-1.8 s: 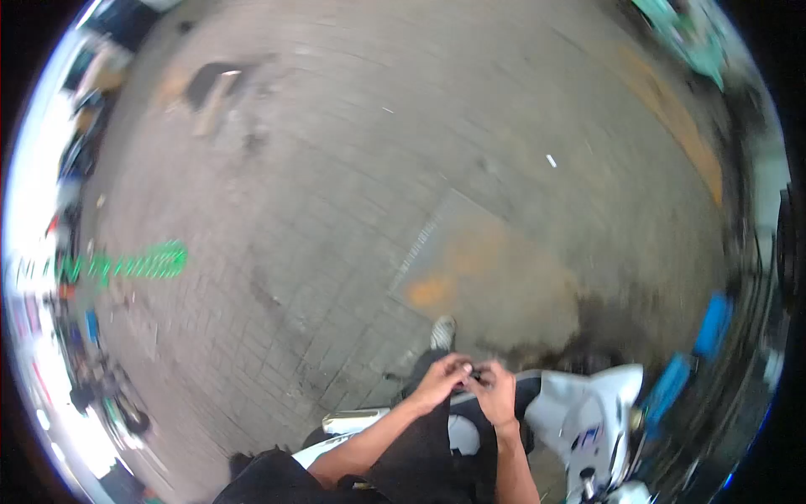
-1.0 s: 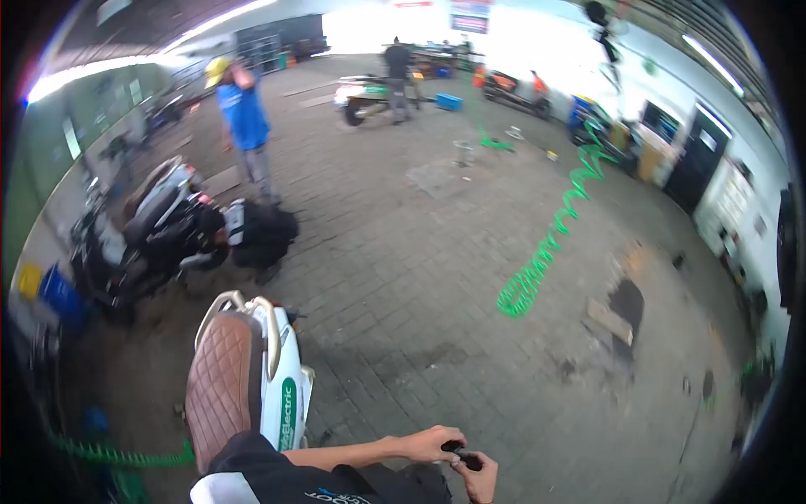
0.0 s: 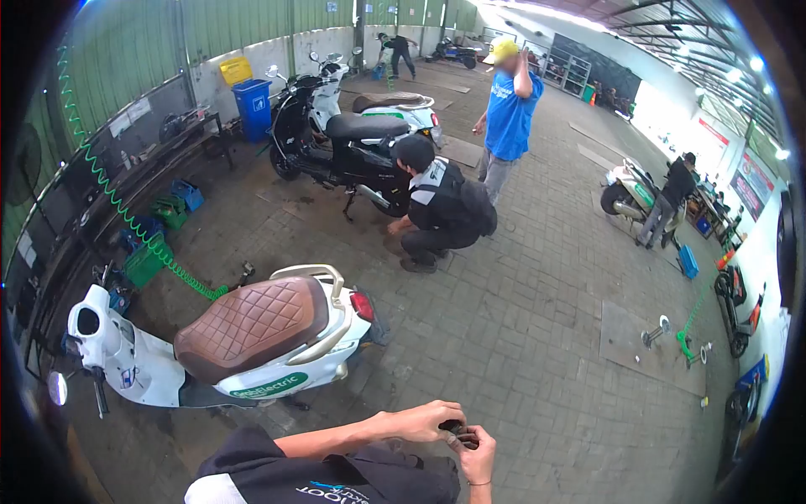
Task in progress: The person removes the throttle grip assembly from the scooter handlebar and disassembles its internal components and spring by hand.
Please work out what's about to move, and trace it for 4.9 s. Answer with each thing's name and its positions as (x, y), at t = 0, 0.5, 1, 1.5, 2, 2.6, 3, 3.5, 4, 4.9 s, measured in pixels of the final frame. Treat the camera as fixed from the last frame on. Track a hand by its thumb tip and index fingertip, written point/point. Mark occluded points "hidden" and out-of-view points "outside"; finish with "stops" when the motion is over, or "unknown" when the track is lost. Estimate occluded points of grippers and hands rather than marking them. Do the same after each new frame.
small black throttle assembly part: (460, 433) (544, 377) (632, 335) (680, 296) (685, 256) (696, 237) (704, 236) (719, 247) (723, 243) (725, 237)
left hand: (452, 442)/(461, 426) (548, 385)/(546, 372) (638, 336)/(634, 331) (683, 293)/(683, 291) (682, 254)/(680, 259) (697, 236)/(695, 239) (705, 236)/(703, 238) (721, 247)/(719, 250) (724, 243)/(722, 246) (726, 236)/(725, 239)
right hand: (447, 437)/(460, 433) (539, 386)/(541, 381) (631, 340)/(630, 339) (675, 301)/(675, 300) (688, 254)/(686, 253) (697, 237)/(697, 236) (705, 235)/(704, 234) (720, 247)/(720, 246) (724, 243)/(723, 243) (726, 236)/(725, 236)

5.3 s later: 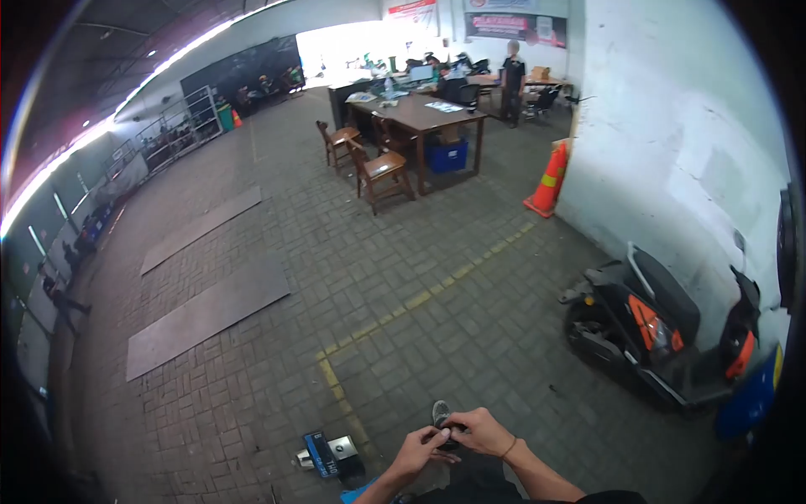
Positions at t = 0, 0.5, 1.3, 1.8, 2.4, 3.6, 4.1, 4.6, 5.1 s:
small black throttle assembly part: (447, 435) (361, 264) (325, 170) (260, 209) (173, 253) (75, 351) (61, 400) hidden hidden
left hand: (445, 430)/(452, 434) (354, 266)/(362, 269) (319, 169)/(325, 175) (253, 206)/(262, 211) (169, 253)/(177, 256) (74, 350)/(76, 353) (61, 401)/(64, 404) unknown
right hand: (448, 429)/(444, 422) (360, 255)/(357, 253) (322, 166)/(319, 168) (259, 207)/(255, 210) (171, 252)/(169, 254) (74, 350)/(75, 352) (59, 399)/(60, 402) unknown

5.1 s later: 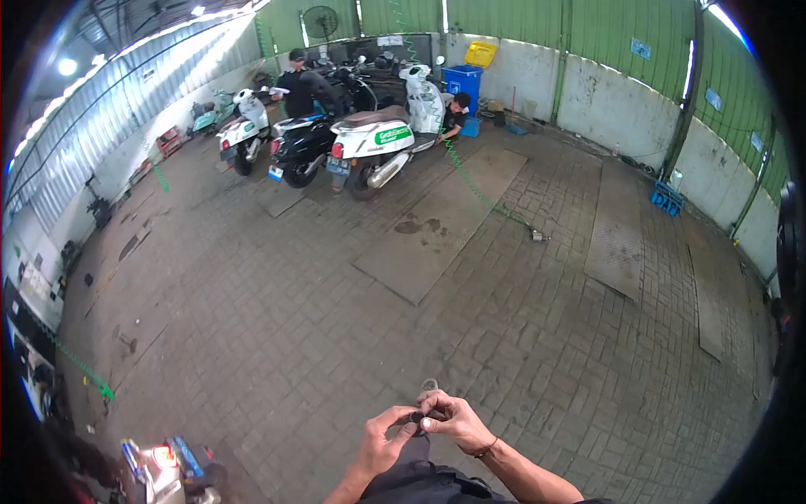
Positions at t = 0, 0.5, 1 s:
small black throttle assembly part: (417, 418) (481, 200) (467, 123)
left hand: (416, 424)/(418, 413) (481, 201)/(483, 195) (466, 119)/(467, 122)
right hand: (420, 424)/(423, 414) (483, 201)/(487, 199) (467, 121)/(466, 125)

